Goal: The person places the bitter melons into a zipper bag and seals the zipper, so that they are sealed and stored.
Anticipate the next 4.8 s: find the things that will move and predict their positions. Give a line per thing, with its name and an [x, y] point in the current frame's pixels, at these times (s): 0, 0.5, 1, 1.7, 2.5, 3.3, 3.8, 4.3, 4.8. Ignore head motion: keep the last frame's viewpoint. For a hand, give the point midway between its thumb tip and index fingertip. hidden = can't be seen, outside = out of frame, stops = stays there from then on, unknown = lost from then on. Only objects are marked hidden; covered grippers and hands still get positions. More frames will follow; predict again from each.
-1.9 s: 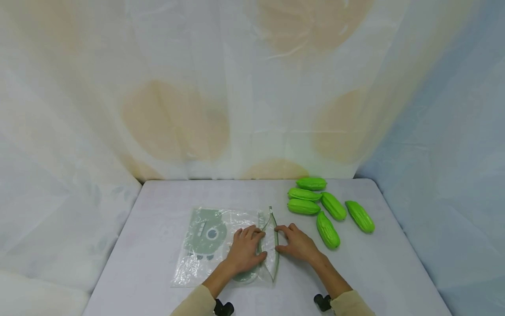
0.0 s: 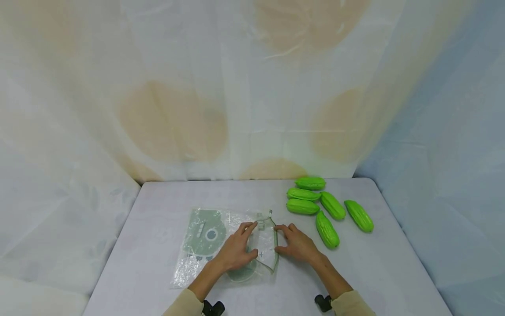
right hand: [276, 239] [276, 240] [276, 239] [277, 240] [276, 241] [279, 234] [299, 221] [320, 218] [326, 220]

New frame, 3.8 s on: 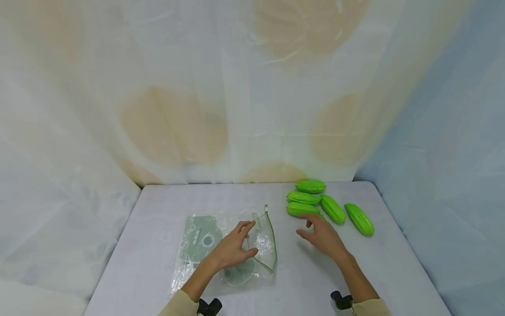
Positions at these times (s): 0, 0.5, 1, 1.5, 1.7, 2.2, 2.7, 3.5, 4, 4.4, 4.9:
green bitter melon: [327, 235] [327, 235] [328, 235] [327, 236] [326, 236] [327, 236] [319, 237] [298, 235] [284, 240] [276, 241] [270, 244]
right hand: [299, 225] [320, 221] [326, 224] [324, 226] [324, 227] [324, 228] [317, 227] [297, 227] [282, 232] [275, 234] [272, 237]

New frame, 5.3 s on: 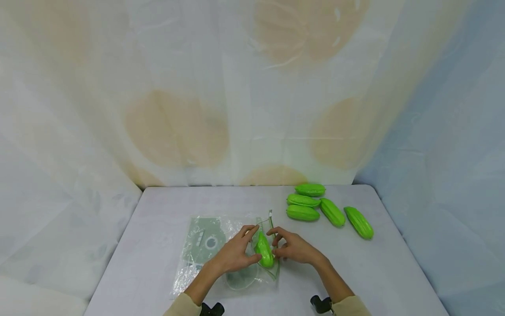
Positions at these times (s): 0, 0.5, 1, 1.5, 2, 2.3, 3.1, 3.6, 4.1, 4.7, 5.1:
right hand: [271, 243] [268, 245] [266, 245] [265, 245] [266, 245] [268, 243] [277, 237] [285, 229] [294, 220] [299, 214] [299, 214]

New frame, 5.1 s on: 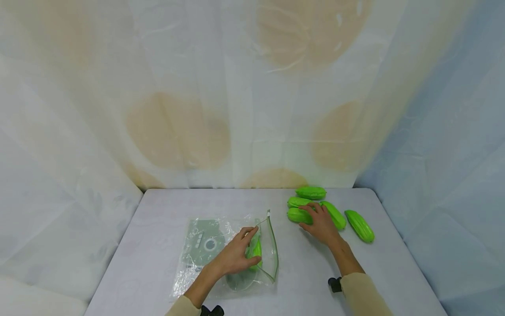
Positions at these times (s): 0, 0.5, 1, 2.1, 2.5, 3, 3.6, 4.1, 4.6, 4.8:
green bitter melon: [302, 216] [302, 216] [302, 216] [301, 216] [301, 216] [299, 218] [295, 222] [293, 223] [291, 227] [290, 228]
right hand: [300, 216] [301, 216] [301, 216] [301, 216] [301, 216] [299, 217] [294, 221] [292, 223] [290, 227] [290, 228]

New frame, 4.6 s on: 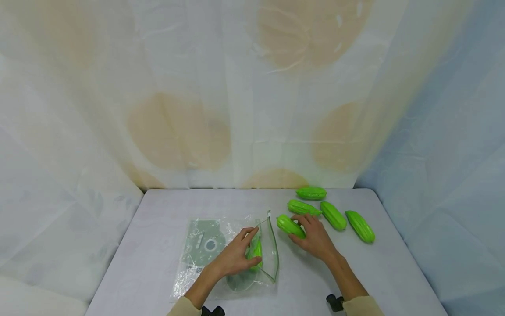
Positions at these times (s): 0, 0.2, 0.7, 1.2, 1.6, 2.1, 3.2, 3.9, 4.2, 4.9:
green bitter melon: [291, 227] [290, 228] [288, 230] [284, 234] [282, 238] [275, 242] [271, 248] stops
right hand: [291, 227] [290, 228] [288, 230] [284, 234] [281, 237] [275, 240] [273, 240] [272, 239] [270, 240] [269, 243]

